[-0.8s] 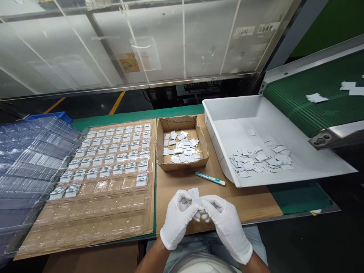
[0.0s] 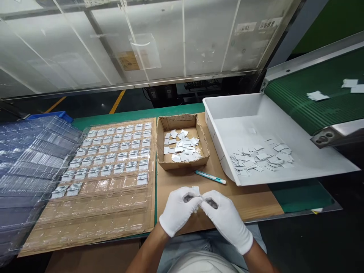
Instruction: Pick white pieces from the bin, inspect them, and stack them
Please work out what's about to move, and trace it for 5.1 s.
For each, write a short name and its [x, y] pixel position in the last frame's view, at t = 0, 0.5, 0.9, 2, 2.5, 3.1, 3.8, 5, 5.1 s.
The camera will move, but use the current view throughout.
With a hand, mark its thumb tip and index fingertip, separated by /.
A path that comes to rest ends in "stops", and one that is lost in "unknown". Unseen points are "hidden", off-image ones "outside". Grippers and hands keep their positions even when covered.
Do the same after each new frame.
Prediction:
small white plastic piece: hidden hidden hidden hidden [233, 165] [213, 178] [208, 184] [208, 187] [208, 187]
left hand: [201, 198]/[200, 200] [193, 200]/[194, 183] [190, 200]/[194, 186] unknown
right hand: [201, 200]/[199, 203] [205, 191]/[199, 187] [201, 195]/[197, 190] [243, 135]/[243, 134] [240, 154]/[229, 159] [218, 172]/[211, 173] [216, 177]/[208, 179] [213, 176]/[206, 187] [213, 177]/[205, 186]

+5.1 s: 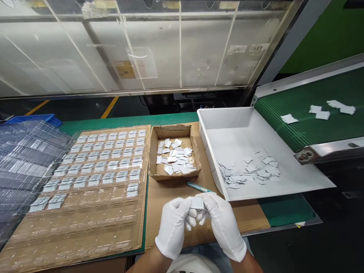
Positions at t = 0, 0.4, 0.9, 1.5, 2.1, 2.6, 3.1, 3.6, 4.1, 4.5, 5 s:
small white plastic piece: [197, 203] [196, 202] [197, 200] [182, 182] hidden hidden hidden hidden hidden hidden hidden
small white plastic piece: hidden hidden hidden hidden hidden [220, 181] [208, 190] hidden hidden hidden hidden
left hand: [192, 196]/[193, 213] [192, 195]/[192, 211] [192, 194]/[201, 207] [176, 179]/[178, 181] [196, 204]/[197, 205] [208, 201]/[206, 198] [211, 197]/[206, 186] [176, 159]/[173, 155] [203, 205]/[203, 200] [207, 202]/[209, 201] [204, 208]/[200, 198]
right hand: [202, 193]/[194, 201] [202, 191]/[195, 201] [202, 191]/[197, 203] [208, 194]/[195, 191] [239, 147]/[241, 145] [224, 172]/[228, 185] [209, 184]/[216, 198] [233, 164]/[233, 165] [230, 168]/[233, 176] [213, 207]/[206, 205] [202, 212]/[201, 198]

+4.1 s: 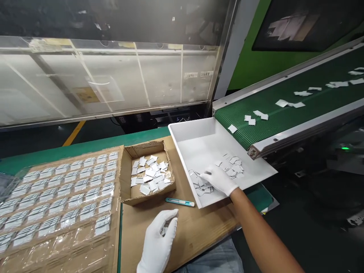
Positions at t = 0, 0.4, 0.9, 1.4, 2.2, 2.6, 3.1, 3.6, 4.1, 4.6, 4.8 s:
small white plastic piece: hidden [179, 217] [177, 219] [177, 218] [177, 221] [178, 220] [174, 227] [176, 228] [174, 225] stops
left hand: [177, 219]/[178, 214] [176, 214]/[181, 213] [177, 222]/[174, 212] [170, 221]/[174, 211] [170, 222]/[176, 215] [171, 219]/[176, 214] [173, 211]/[176, 236] [181, 225]/[178, 244] [175, 220]/[175, 250] [175, 221]/[181, 246] [176, 224]/[187, 247]
right hand: [200, 175]/[204, 182] [184, 218]/[176, 219] [176, 227]/[176, 212] [175, 226]/[177, 211] [178, 228]/[176, 215] [177, 229]/[177, 215] [173, 235]/[173, 223] [179, 222]/[181, 217] [177, 231]/[172, 218] [180, 223]/[171, 219] [182, 221]/[172, 225]

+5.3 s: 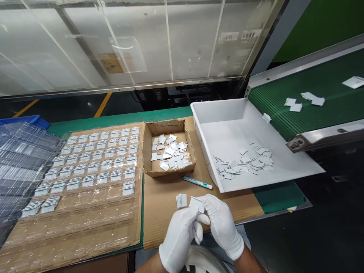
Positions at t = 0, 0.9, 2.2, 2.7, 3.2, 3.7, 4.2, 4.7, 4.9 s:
small white plastic piece: hidden hidden hidden hidden hidden [208, 188] [193, 203] stops
right hand: [204, 198]/[194, 207] [202, 200]/[199, 216] unknown

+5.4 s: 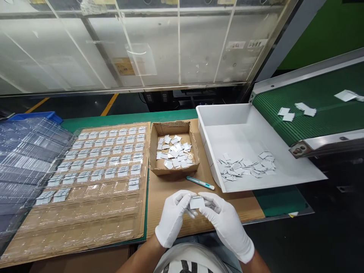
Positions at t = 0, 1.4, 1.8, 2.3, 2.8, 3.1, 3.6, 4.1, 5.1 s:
left hand: [193, 193]/[196, 197] [194, 190]/[196, 186] [197, 191]/[203, 206] [200, 201]/[192, 221] [196, 198]/[198, 222] [195, 199]/[199, 222] [199, 202]/[195, 223] [175, 155]/[175, 152] [197, 195]/[195, 205]

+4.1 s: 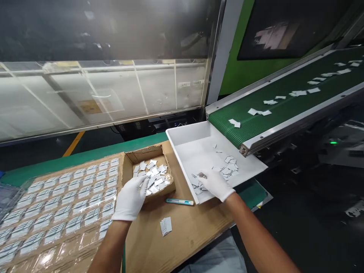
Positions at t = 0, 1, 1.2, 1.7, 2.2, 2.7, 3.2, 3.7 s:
small white plastic piece: hidden [176, 222] [175, 224] [175, 225] [175, 227] [176, 228] stops
left hand: [148, 181]/[148, 178] [172, 215]/[172, 227] [170, 217]/[171, 230] [169, 217]/[174, 233] [168, 220]/[176, 235] stops
right hand: [198, 179]/[196, 179] [173, 228]/[175, 217] [174, 234]/[175, 219] [173, 235]/[174, 221] [173, 236]/[174, 222] [175, 237]/[174, 224] [175, 236]/[174, 223] [176, 239]/[175, 227]

